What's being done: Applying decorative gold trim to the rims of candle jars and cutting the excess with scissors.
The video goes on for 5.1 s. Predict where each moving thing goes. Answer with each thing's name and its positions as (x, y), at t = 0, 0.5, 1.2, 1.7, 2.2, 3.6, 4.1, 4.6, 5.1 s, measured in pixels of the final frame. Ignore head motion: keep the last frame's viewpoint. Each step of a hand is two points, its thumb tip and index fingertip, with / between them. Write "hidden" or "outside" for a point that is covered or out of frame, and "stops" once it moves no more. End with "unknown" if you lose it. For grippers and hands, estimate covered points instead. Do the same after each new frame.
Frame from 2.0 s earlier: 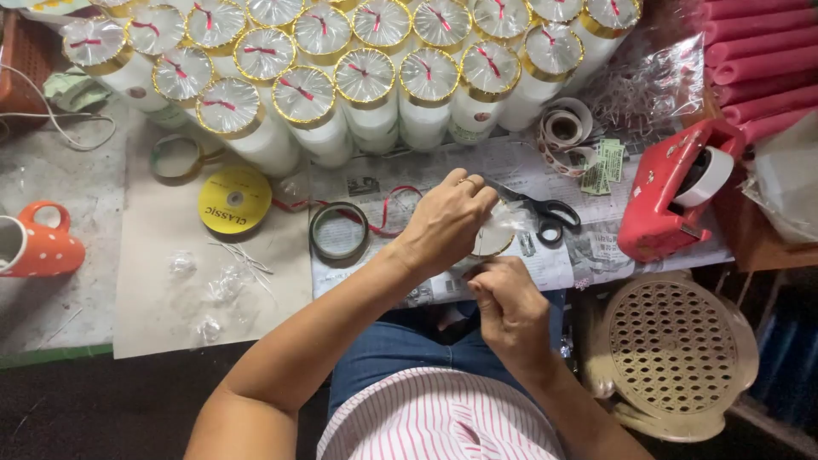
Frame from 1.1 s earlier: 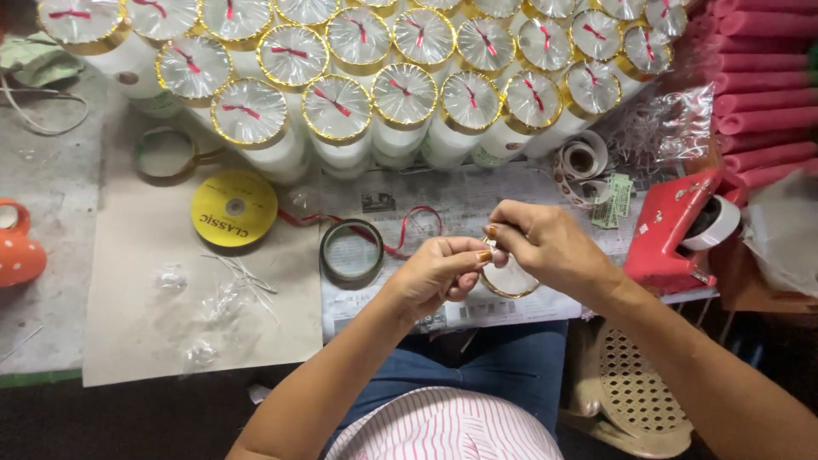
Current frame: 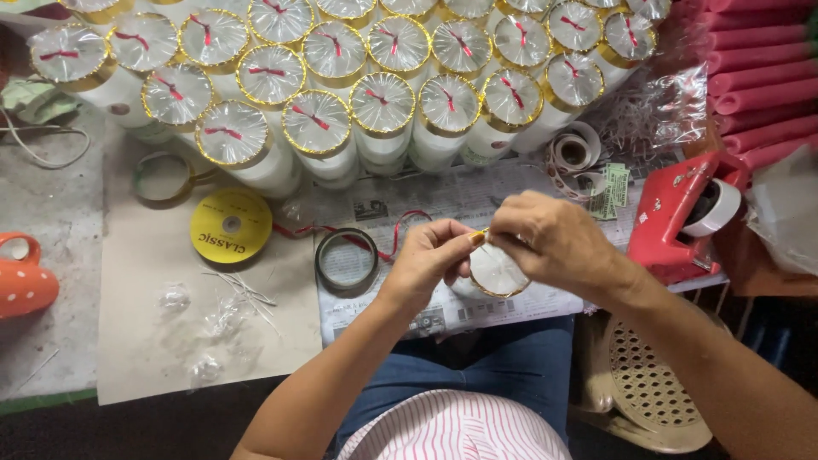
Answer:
black scissors: (544, 233) (544, 233) (544, 233) (544, 233) (547, 238) (516, 309) (572, 251) (555, 227) (555, 227)
red ribbon: (391, 240) (391, 240) (391, 240) (391, 240) (391, 240) (391, 240) (391, 240) (391, 240) (387, 264)
short white string: (486, 234) (472, 266) (494, 264) (477, 266) (496, 214) (472, 257) (384, 381) stops
left hand: (476, 240)/(479, 239) (455, 271)/(458, 277) (482, 272)/(486, 279) (478, 283)/(478, 288) (473, 226)/(471, 230) (478, 269)/(474, 278) (387, 335)/(367, 345) (376, 317)/(374, 311) (378, 305)/(382, 280)
right hand: (494, 233)/(493, 241) (550, 246)/(547, 251) (541, 193)/(537, 206) (564, 217)/(557, 217) (563, 260)/(555, 245) (548, 346)/(496, 321) (575, 286)/(580, 247) (486, 335)/(483, 330) (402, 287)/(399, 290)

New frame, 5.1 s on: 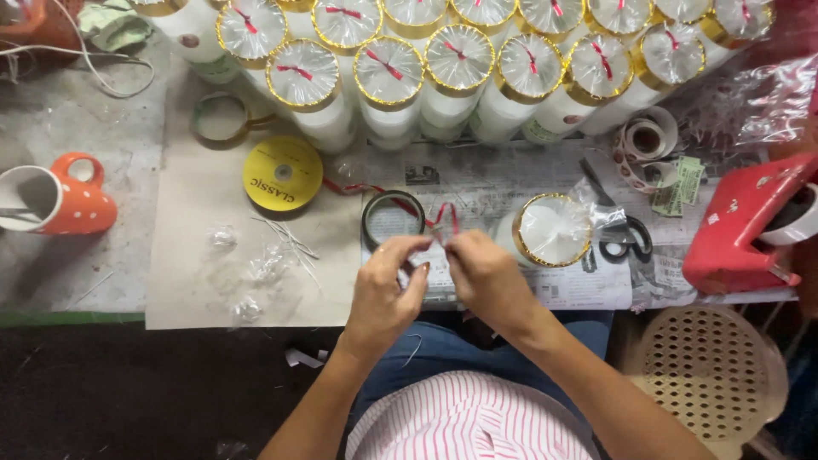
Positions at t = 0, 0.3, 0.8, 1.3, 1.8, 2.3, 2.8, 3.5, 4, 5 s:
black scissors: (616, 218) (616, 218) (616, 218) (616, 218) (616, 218) (616, 218) (616, 218) (616, 218) (616, 218) (653, 256)
red ribbon: (437, 226) (538, 247) (557, 248) (572, 218) (557, 212) (547, 184) (562, 196) (563, 182) (550, 169) (542, 199)
left hand: (425, 265)/(434, 240) (499, 252)/(520, 229) (544, 247)/(547, 242) (542, 244)/(556, 243) (545, 202)/(544, 201) (549, 214)/(540, 209) (544, 228)/(546, 209) (551, 212)/(551, 221) (547, 231)/(540, 245) (541, 214)/(543, 189)
right hand: (447, 253)/(444, 256) (534, 250)/(537, 247) (588, 260)/(585, 257) (581, 219)/(580, 215) (555, 220)/(549, 222) (554, 221)/(547, 221) (560, 217)/(553, 212) (561, 193)/(549, 187) (557, 177)/(549, 171) (652, 298)/(647, 253)

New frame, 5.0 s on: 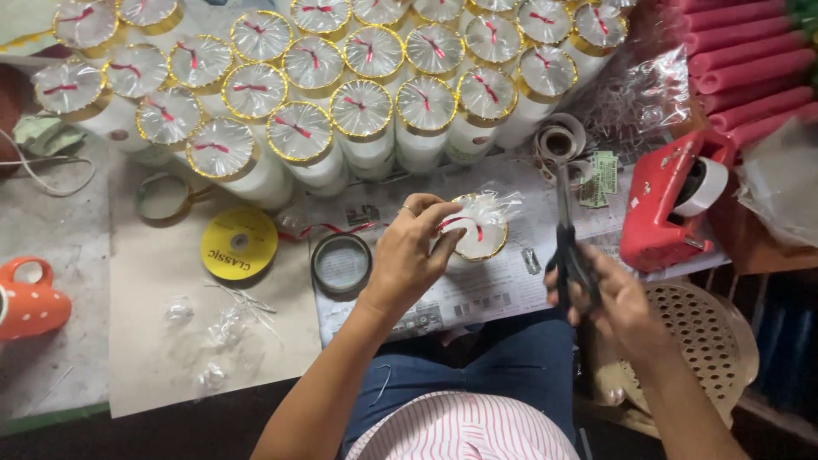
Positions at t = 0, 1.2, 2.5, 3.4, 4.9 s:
gold-rimmed wrapped candle jar: (474, 230) (474, 230) (474, 230) (473, 233) (121, 214)
black scissors: (567, 253) (515, 285) (556, 244) (552, 219) (532, 200)
red ribbon: (441, 225) (366, 224) stops
left hand: (463, 234)/(459, 211) (419, 222)/(420, 217) (493, 205)/(497, 211) (504, 272)/(443, 197) (164, 30)/outside
right hand: (580, 291)/(571, 249) (534, 322)/(498, 286) (566, 262)/(537, 221) (514, 265)/(518, 198) (511, 216)/(523, 186)

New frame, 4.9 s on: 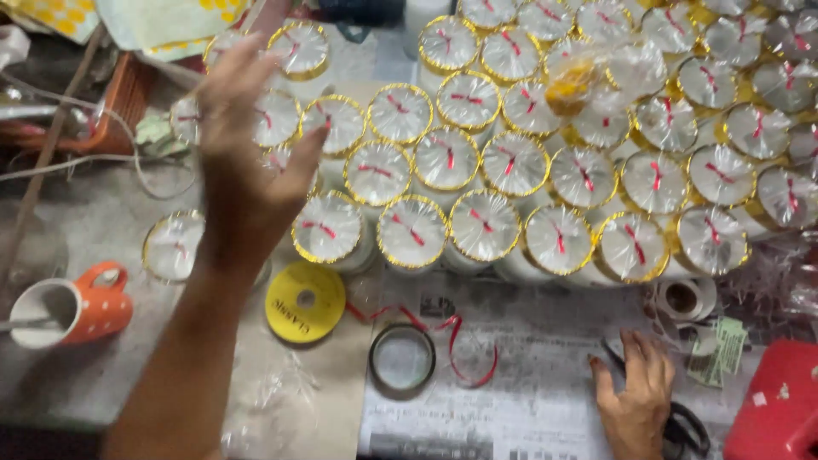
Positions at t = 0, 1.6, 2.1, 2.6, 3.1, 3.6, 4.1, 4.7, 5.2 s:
black scissors: (658, 402) (652, 398) (651, 401) outside outside (688, 459) (671, 444) stops
plain glass jar with white candle: hidden (524, 245) (592, 412) (618, 453) (618, 453) (618, 453) (618, 453) (618, 453) (609, 441)
green printed label: hidden hidden hidden hidden hidden hidden (715, 347) (735, 358) (715, 439)
left hand: (317, 122)/(280, 59) (519, 251)/(511, 241) (558, 418)/(563, 429) outside/(631, 413) (642, 430)/(623, 430) outside outside outside (579, 441)/(545, 347)
right hand: (599, 359)/(625, 333) (658, 382)/(664, 370) (662, 423)/(665, 396) outside outside/(681, 457) outside/(683, 436) (689, 364)/(716, 366) (723, 376)/(730, 378) (704, 453)/(706, 443)

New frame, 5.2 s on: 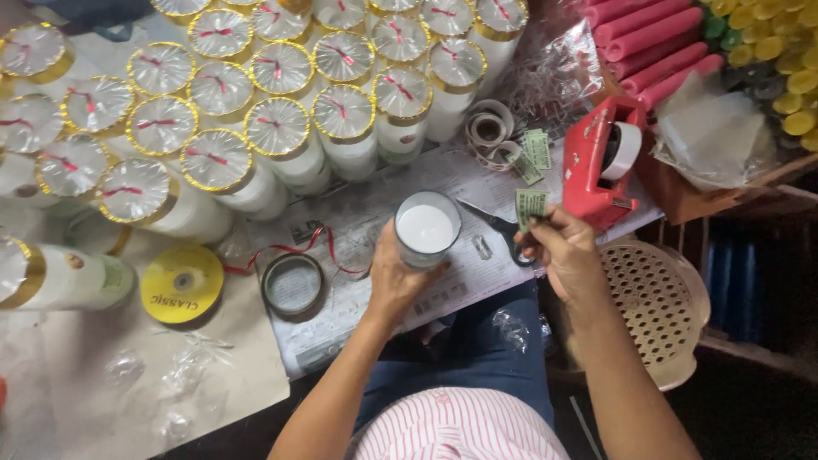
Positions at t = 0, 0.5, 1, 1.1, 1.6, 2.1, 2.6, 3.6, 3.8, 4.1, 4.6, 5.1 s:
plain glass jar with white candle: (426, 229) (414, 251) (414, 258) (414, 259) (403, 256) (409, 255) (410, 252) (403, 252) (402, 249) (409, 256) (412, 245) (399, 242)
green printed label: (532, 208) (435, 291) (429, 290) (428, 290) (412, 292) (415, 292) (428, 288) (418, 292) (418, 284) (429, 288) (449, 265) (462, 253)
left hand: (448, 264)/(399, 212) (405, 255)/(420, 233) (433, 301)/(417, 249) (434, 302)/(416, 250) (420, 301)/(396, 258) (424, 300)/(398, 254) (430, 296)/(401, 249) (401, 291)/(408, 250) (395, 282)/(401, 240) (409, 291)/(404, 245) (441, 283)/(415, 233) (452, 288)/(422, 236)
right hand: (530, 222)/(529, 215) (460, 293)/(455, 266) (453, 290)/(447, 264) (452, 289)/(447, 263) (636, 201)/(638, 198) (627, 221)/(630, 220) (504, 277)/(503, 286) (582, 225)/(579, 226) (643, 203)/(644, 200) (629, 194)/(628, 192) (573, 241)/(578, 243) (475, 276)/(469, 297)

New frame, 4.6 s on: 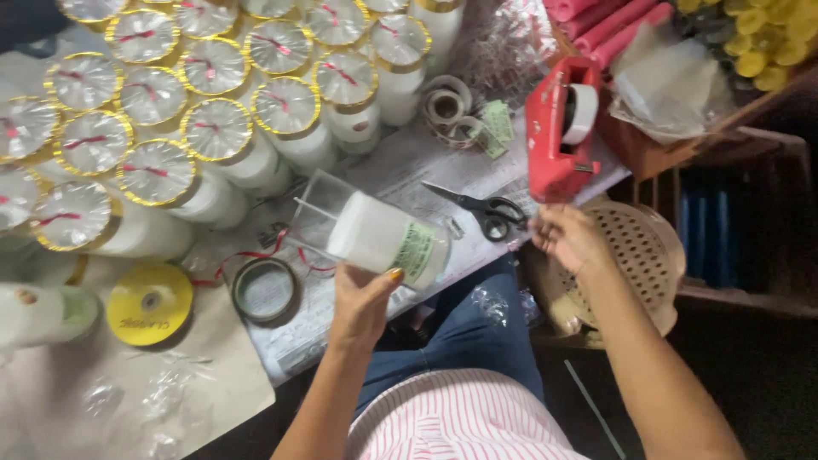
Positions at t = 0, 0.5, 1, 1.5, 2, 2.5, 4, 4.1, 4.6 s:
plain glass jar with white candle: (373, 235) (357, 234) (348, 241) (341, 228) (369, 211) stops
green printed label: (414, 250) (424, 237) (415, 235) (394, 230) hidden hidden hidden hidden hidden
small round brown sticker: hidden hidden hidden hidden hidden hidden (463, 114) (468, 111) (463, 195)
left hand: (407, 270)/(378, 222) (418, 273)/(381, 224) (402, 271)/(371, 231) (382, 245)/(342, 215) (393, 243)/(341, 193) (452, 199)/(429, 172) (435, 148)/(421, 139) (438, 150)/(411, 136) (459, 221)/(458, 195)
right hand: (543, 210)/(547, 211) (441, 259)/(438, 280) (410, 260)/(422, 285) (401, 268)/(411, 261) (494, 144)/(484, 136) (457, 142)/(455, 138) (477, 116)/(472, 114) (483, 116)/(479, 114) (487, 188)/(478, 178)

